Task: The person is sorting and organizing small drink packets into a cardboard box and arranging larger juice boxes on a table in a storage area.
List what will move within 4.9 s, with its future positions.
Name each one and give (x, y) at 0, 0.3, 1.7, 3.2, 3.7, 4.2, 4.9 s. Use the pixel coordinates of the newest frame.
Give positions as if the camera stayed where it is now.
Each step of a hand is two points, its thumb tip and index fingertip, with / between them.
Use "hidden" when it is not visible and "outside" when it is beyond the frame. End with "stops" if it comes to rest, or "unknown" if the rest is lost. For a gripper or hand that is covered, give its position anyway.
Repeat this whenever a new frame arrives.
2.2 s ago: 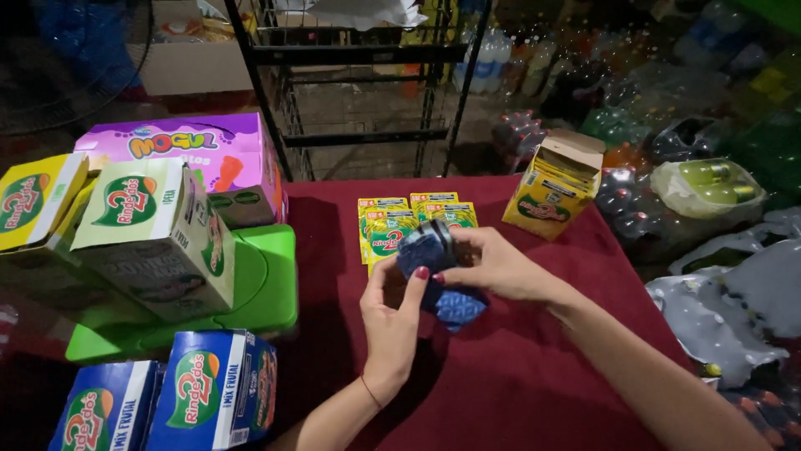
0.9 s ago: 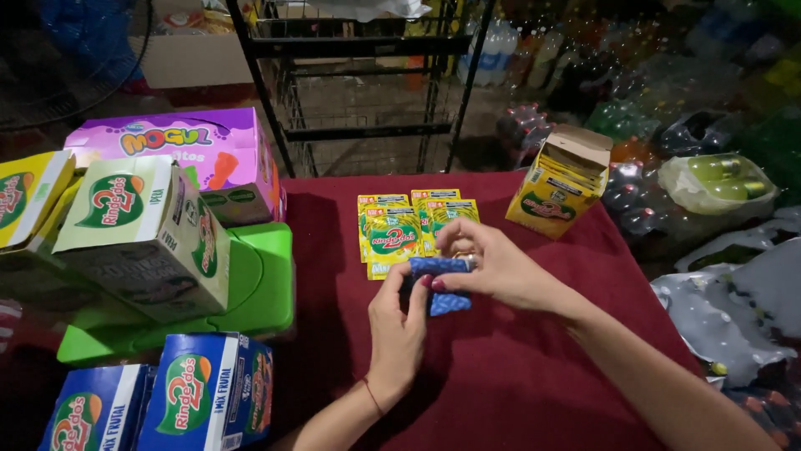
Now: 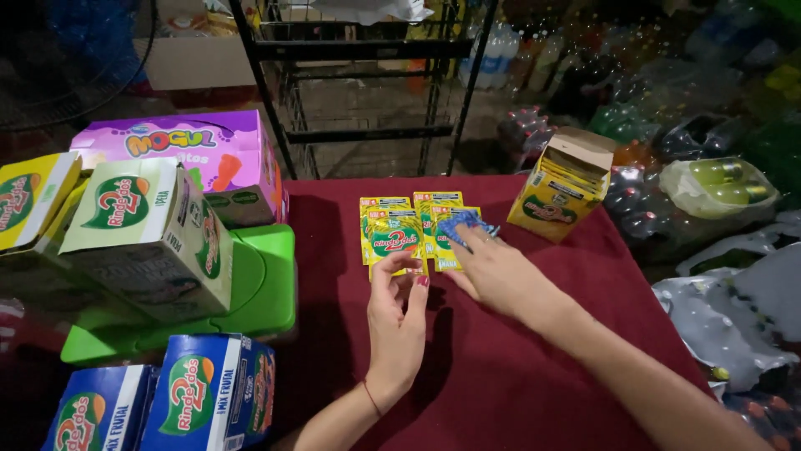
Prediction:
blue patterned cloth: (463, 228) (465, 202) (417, 302) (436, 264) (437, 256) (417, 288) (431, 273)
yellow drink packet: (451, 239) (450, 187) (385, 257) (409, 266) (408, 264) (441, 275) (411, 255)
left hand: (422, 280)/(415, 264) (424, 285)/(416, 259) (370, 264)/(391, 250) (391, 259)/(425, 238) (401, 264)/(426, 250) (378, 263)/(432, 249) (385, 273)/(418, 239)
right hand: (446, 274)/(450, 240) (490, 231)/(476, 225) (429, 326)/(410, 314) (444, 296)/(425, 255) (451, 294)/(427, 254) (433, 324)/(400, 288) (459, 302)/(429, 268)

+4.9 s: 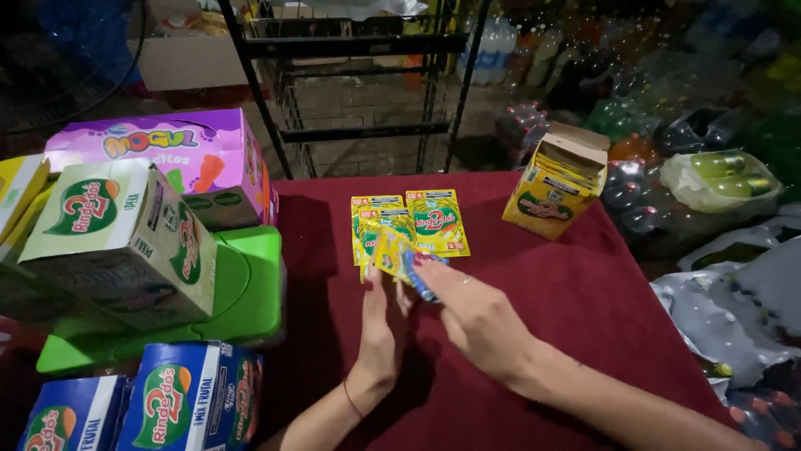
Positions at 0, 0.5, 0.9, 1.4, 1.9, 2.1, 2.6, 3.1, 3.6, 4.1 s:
blue patterned cloth: (422, 274) (468, 252) (411, 320) (435, 275) (432, 270) (410, 304) (431, 263) (427, 263) (407, 288) (448, 238)
yellow drink packet: (399, 257) (411, 270) (379, 260) (377, 264) (385, 262) (392, 260) (402, 263) (404, 266) (441, 275) (439, 296)
left hand: (373, 276)/(408, 240) (391, 264)/(413, 263) (351, 263)/(380, 245) (350, 263)/(371, 246) (358, 260)/(383, 244) (366, 257)/(405, 245) (387, 261)/(412, 247) (380, 259)/(417, 241) (366, 263)/(430, 251) (430, 285)/(431, 272)
right hand: (451, 304)/(419, 270) (448, 255)/(445, 244) (426, 349)/(402, 331) (445, 297)/(425, 277) (452, 287)/(423, 268) (427, 333)/(393, 310) (444, 297)/(412, 261) (442, 297)/(414, 260) (428, 318)/(394, 285) (450, 264)/(439, 224)

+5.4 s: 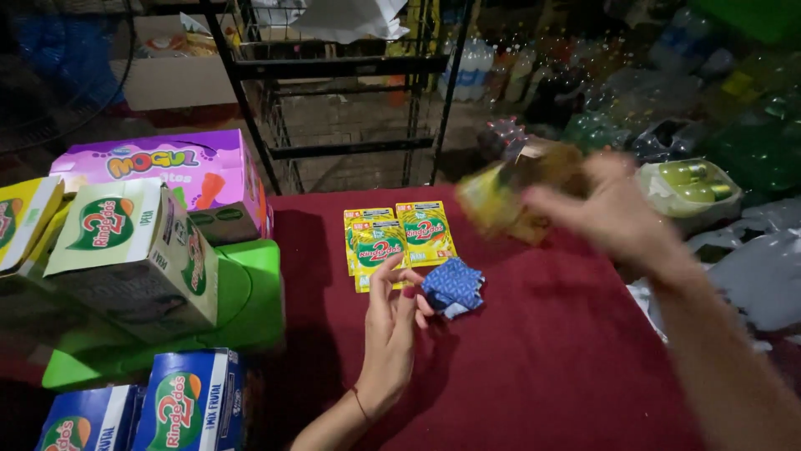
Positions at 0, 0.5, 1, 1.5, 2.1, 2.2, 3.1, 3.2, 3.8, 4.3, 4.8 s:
blue patterned cloth: (453, 287) (453, 287) (453, 287) (449, 287) (440, 236) (429, 246) (475, 272) (465, 285) (430, 262) (417, 279) (439, 252)
yellow drink packet: (507, 194) (563, 147) hidden hidden hidden hidden hidden hidden hidden hidden hidden
yellow drink packet: (425, 233) (425, 233) (425, 233) (425, 233) (425, 233) (422, 229) (421, 256) (410, 267) (385, 272) stops
left hand: (408, 285)/(405, 257) (407, 283)/(408, 260) (407, 285)/(410, 261) (399, 281)/(401, 258) (398, 280)/(403, 259) (399, 279)/(402, 259) (421, 281)/(436, 298) (403, 275)/(435, 291) (380, 275)/(396, 262) (356, 272)/(376, 254) (367, 270)/(385, 256)
right hand: (529, 198)/(527, 192) (577, 163)/(574, 153) (502, 180)/(536, 199) (444, 284)/(442, 251) (462, 249)/(448, 239) (444, 261)/(435, 246) (462, 265)/(460, 237) (449, 277)/(450, 252) (442, 298)/(421, 275) (444, 310)/(405, 302) (459, 280)/(436, 261)

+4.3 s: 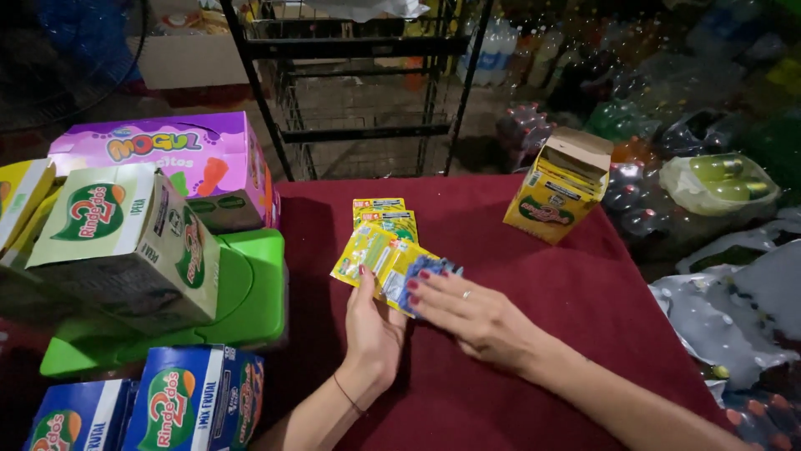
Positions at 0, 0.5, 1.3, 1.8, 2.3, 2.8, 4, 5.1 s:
blue patterned cloth: (428, 281) (453, 254) (422, 289) (446, 262) (447, 256) (422, 291) (493, 273) (432, 304)
yellow drink packet: (386, 267) (391, 267) (402, 261) (407, 271) (421, 279) (437, 286) (431, 281) (396, 261)
left hand: (364, 269)/(385, 251) (375, 268)/(395, 253) (379, 264)/(412, 248) (374, 264)/(404, 239) (386, 268)/(435, 246) (379, 271)/(439, 265) (426, 284)/(446, 282) (378, 270)/(400, 256)
right hand: (455, 312)/(414, 303) (472, 283)/(448, 262) (440, 346)/(405, 309) (418, 373)/(423, 273) (422, 353)/(436, 252) (416, 422)/(399, 315) (456, 281)/(468, 275) (434, 347)/(406, 316)

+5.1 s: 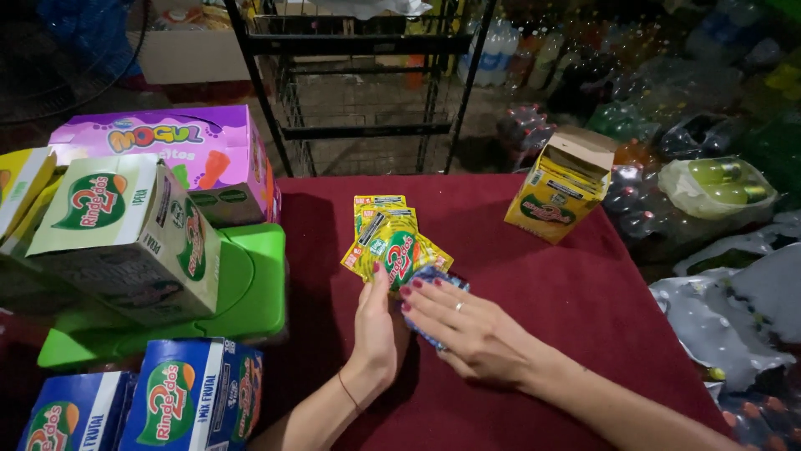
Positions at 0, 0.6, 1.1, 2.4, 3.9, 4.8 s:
blue patterned cloth: (432, 301) (431, 284) (430, 283) (451, 251) (462, 285) (462, 285)
yellow drink packet: (397, 257) (413, 255) (429, 264) (445, 305) (610, 136) hidden
left hand: (378, 267)/(400, 253) (376, 263)/(406, 246) (387, 264)/(441, 252) (432, 279)/(453, 268) (418, 289)/(431, 262) (404, 283)/(419, 260)
right hand: (433, 344)/(406, 313) (436, 335)/(409, 296) (437, 338)/(411, 292) (458, 281)/(445, 237) (612, 153)/(608, 135) (512, 171)/(554, 167)

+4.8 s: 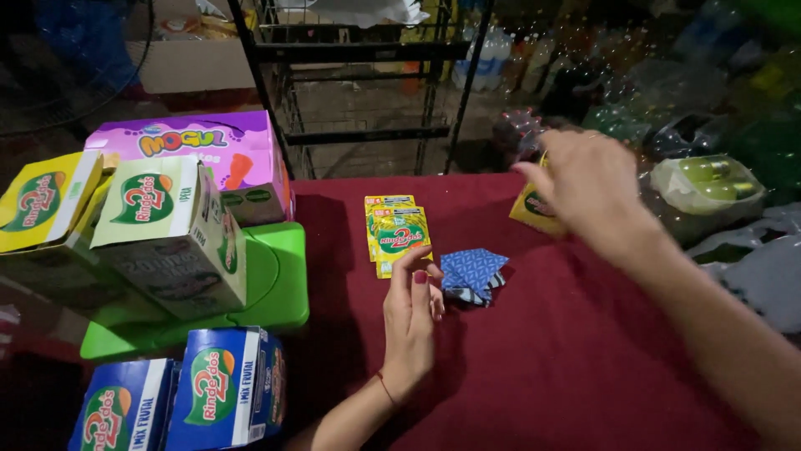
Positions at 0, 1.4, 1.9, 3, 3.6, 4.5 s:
blue patterned cloth: (472, 274) (472, 271) (468, 280) (428, 286) (459, 238) (442, 253)
yellow drink packet: (402, 241) (404, 254) (407, 253) (400, 253) (392, 257) (387, 256)
left hand: (419, 272)/(431, 252) (406, 267)/(419, 257) (405, 260)/(411, 246) (391, 260)/(395, 242) (379, 261)/(379, 244) (375, 257)/(388, 243)
right hand: (517, 167)/(556, 162) (479, 255)/(479, 240) (469, 277)/(479, 265) (453, 323)/(411, 311) (484, 268)/(449, 245) (461, 293)/(429, 265)

